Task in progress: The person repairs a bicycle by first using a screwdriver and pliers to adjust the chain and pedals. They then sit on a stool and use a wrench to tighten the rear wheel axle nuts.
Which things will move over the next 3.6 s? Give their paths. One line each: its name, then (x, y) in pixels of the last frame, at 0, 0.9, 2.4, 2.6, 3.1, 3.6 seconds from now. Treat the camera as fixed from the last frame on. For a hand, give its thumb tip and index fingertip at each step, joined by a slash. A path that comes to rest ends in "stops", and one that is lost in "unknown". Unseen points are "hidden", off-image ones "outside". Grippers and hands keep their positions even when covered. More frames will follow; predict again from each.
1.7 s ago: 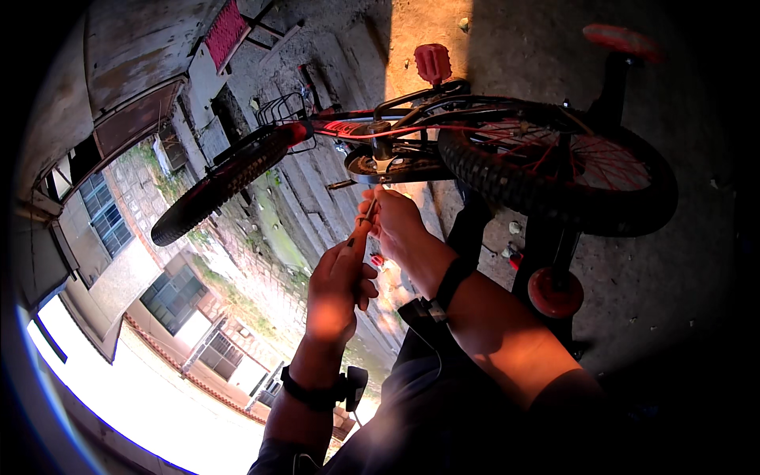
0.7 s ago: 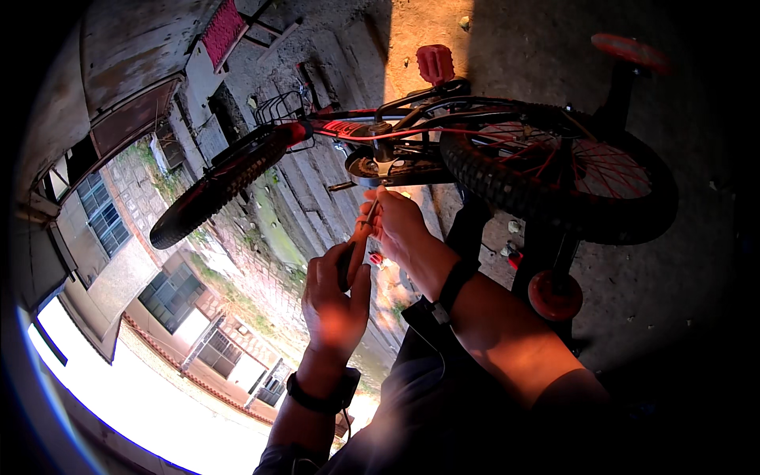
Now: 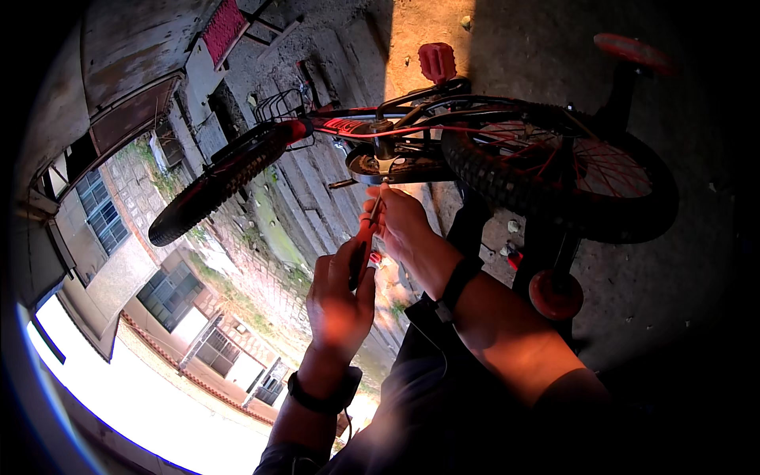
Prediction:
red-handled screwdriver: (366, 235) (329, 253) (381, 276) (413, 304) (605, 354) (645, 338)
left hand: (367, 268)/(347, 244) (320, 284)/(314, 268) (349, 296)/(369, 288) (374, 323)/(402, 306) (569, 390)/(585, 355) (570, 359)/(572, 334)
right hand: (385, 183)/(369, 193) (401, 191)/(395, 173) (492, 290)/(497, 271) (469, 340)/(469, 315) (593, 375)/(583, 360) (637, 357)/(634, 347)

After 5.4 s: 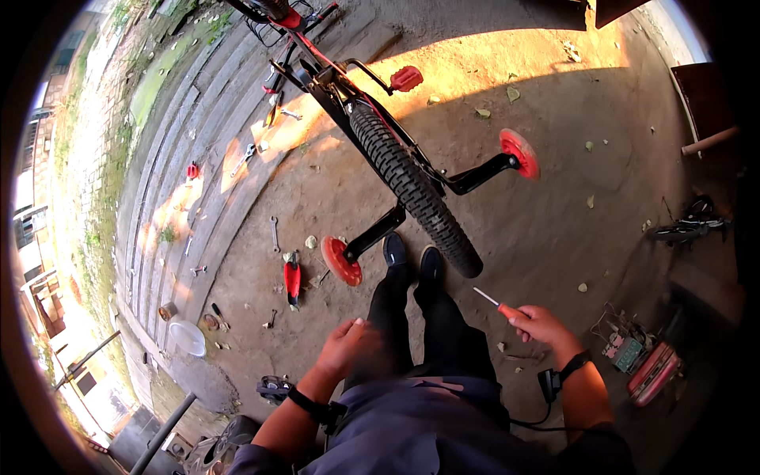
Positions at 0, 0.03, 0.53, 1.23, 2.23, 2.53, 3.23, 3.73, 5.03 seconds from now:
red-handled screwdriver: (502, 308) (507, 303) (513, 223) (448, 320) (252, 364) (228, 345) (216, 291) (237, 248) (237, 243)
shiny silver wrench: hidden hidden hidden hidden (187, 248) (187, 248) (187, 248) (187, 248) (203, 313)
left hand: (359, 321)/(371, 325) (357, 320)/(368, 324) (376, 323)/(384, 328) (416, 351)/(428, 350) (261, 361)/(268, 359) (235, 345)/(242, 346) (199, 306)/(203, 306) (193, 266)/(189, 261) (213, 328)/(215, 329)
right hand: (510, 320)/(509, 323) (514, 313)/(514, 318) (520, 228)/(517, 232) (473, 329)/(468, 318) (273, 349)/(279, 337) (233, 340)/(241, 335) (216, 288)/(222, 289) (235, 249)/(243, 249) (258, 291)/(265, 283)

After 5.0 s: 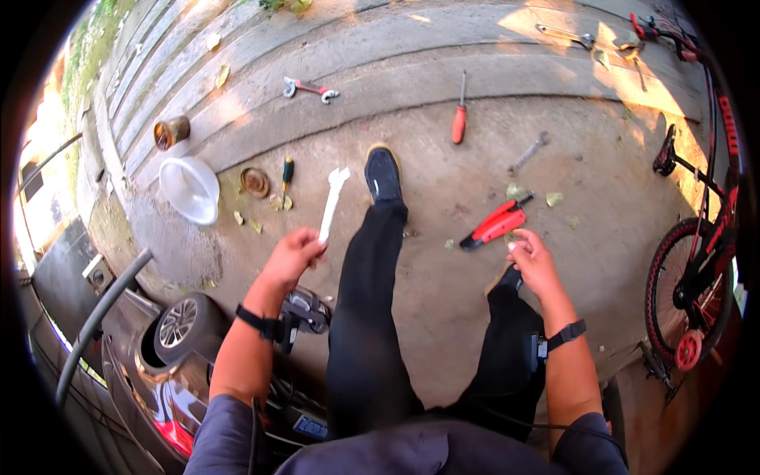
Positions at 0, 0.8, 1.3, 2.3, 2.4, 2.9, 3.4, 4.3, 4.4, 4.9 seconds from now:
shiny silver wrench: (330, 208) (320, 387) (323, 333) (355, 345) (364, 349) (471, 434) (521, 441) (603, 434) (607, 435) (634, 423)
dull steel wrench: (397, 237) (397, 237) (397, 237) (413, 260) (426, 285) (543, 428) (532, 439) (571, 418) (573, 422) (624, 419)
left hand: (323, 241)/(323, 243) (348, 392)/(345, 385) (345, 350)/(344, 350) (367, 350)/(364, 351) (375, 350)/(373, 351) (464, 431)/(461, 429) (505, 441)/(505, 437) (586, 437)/(583, 436) (589, 439)/(586, 437) (618, 428)/(615, 424)
right hand: (511, 247)/(514, 233) (467, 325)/(469, 315) (415, 239)/(416, 242) (418, 257)/(423, 250) (430, 281)/(435, 272) (528, 426)/(529, 416) (527, 438)/(518, 428) (562, 413)/(560, 410) (564, 416)/(563, 413) (613, 421)/(619, 409)

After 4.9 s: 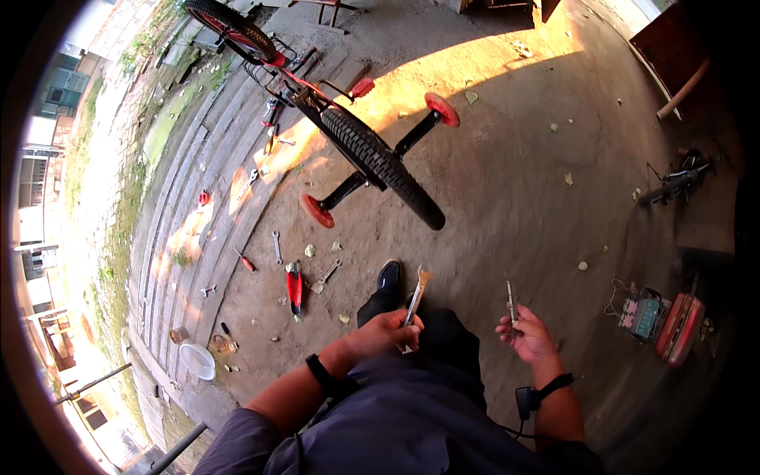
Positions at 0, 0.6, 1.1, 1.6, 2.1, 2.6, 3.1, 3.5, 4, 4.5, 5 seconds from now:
shiny silver wrench: (414, 304) (589, 189) (491, 56) (419, 44) (438, 46) (456, 54) (494, 106) (504, 154) (481, 227) (468, 247) (462, 222)
dull steel wrench: (512, 306) (570, 171) (513, 52) outside outside outside outside (472, 60) (501, 173) (497, 197) (474, 193)
pink woven folding stool: (330, 6) (330, 6) (330, 6) (330, 6) outside outside (416, 15) (493, 98) (510, 213) (504, 241) (499, 231)
left hand: (417, 328)/(421, 329) (593, 219)/(585, 221) (502, 55)/(512, 58) (420, 42)/(431, 42) (441, 42)/(450, 40) (456, 49)/(467, 49) (499, 98)/(510, 105) (509, 147)/(515, 152) (485, 226)/(491, 232) (471, 244)/(477, 247) (467, 223)/(469, 228)
right hand: (516, 322)/(511, 304) (576, 185)/(568, 190) (508, 58)/(500, 66) outside outside outside outside (488, 68)/(479, 70) (515, 184)/(506, 183) (506, 211)/(504, 211) (479, 204)/(475, 198)

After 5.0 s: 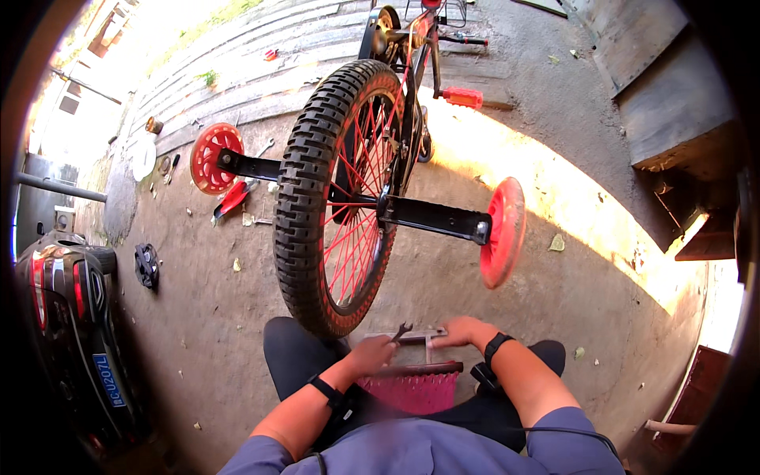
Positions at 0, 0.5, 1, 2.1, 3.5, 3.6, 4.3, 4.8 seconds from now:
shiny silver wrench: (393, 340) (426, 313) (388, 325) (259, 272) hidden hidden hidden hidden
dull steel wrench: (441, 332) (418, 301) (412, 336) (458, 214) (408, 204) (408, 204) (418, 240) (410, 239)
pink woven folding stool: (412, 387) (407, 350) stops
left hand: (394, 349)/(392, 352) (432, 321)/(437, 324) (397, 323)/(408, 322) (256, 272)/(266, 263) (295, 337)/(290, 267) (297, 337)/(293, 267) (306, 331)/(306, 264) (309, 333)/(309, 263)
right hand: (429, 347)/(439, 334) (419, 305)/(418, 315) (407, 320)/(406, 322) (445, 196)/(446, 200) (416, 203)/(411, 203) (416, 203)/(411, 203) (416, 218)/(410, 213) (413, 211)/(410, 214)

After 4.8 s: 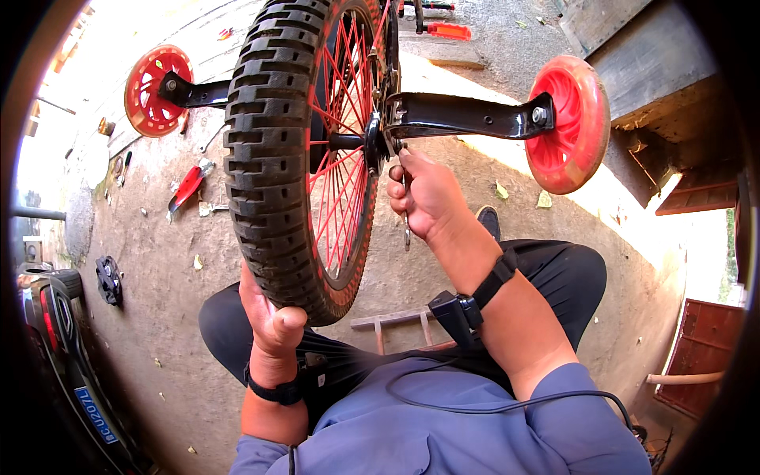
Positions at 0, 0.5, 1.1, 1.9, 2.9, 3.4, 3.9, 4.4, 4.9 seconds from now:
shiny silver wrench: hidden hidden hidden hidden hidden hidden (354, 368) (390, 296) (395, 292)
dull steel wrench: (403, 188) (397, 189) (406, 183) hidden (435, 118) (436, 111) stops
red training wheel with black bracket: (566, 125) (566, 125) (566, 125) (566, 125) (566, 125) (566, 125) (566, 125) (479, 283) (488, 285)
left hand: (292, 323)/(277, 225) (293, 320)/(279, 222) (298, 321)/(280, 220) (308, 334)/(291, 233) (299, 320)/(282, 218) (261, 316)/(251, 250) (401, 350)/(392, 344) (408, 262)/(411, 256) (411, 252)/(417, 252)
right hand: (403, 153)/(400, 157) (399, 151)/(391, 154) (388, 178)/(394, 164) (409, 114)/(416, 107) (455, 93)/(446, 85) (457, 86)/(444, 77) (449, 81)/(436, 72) stops

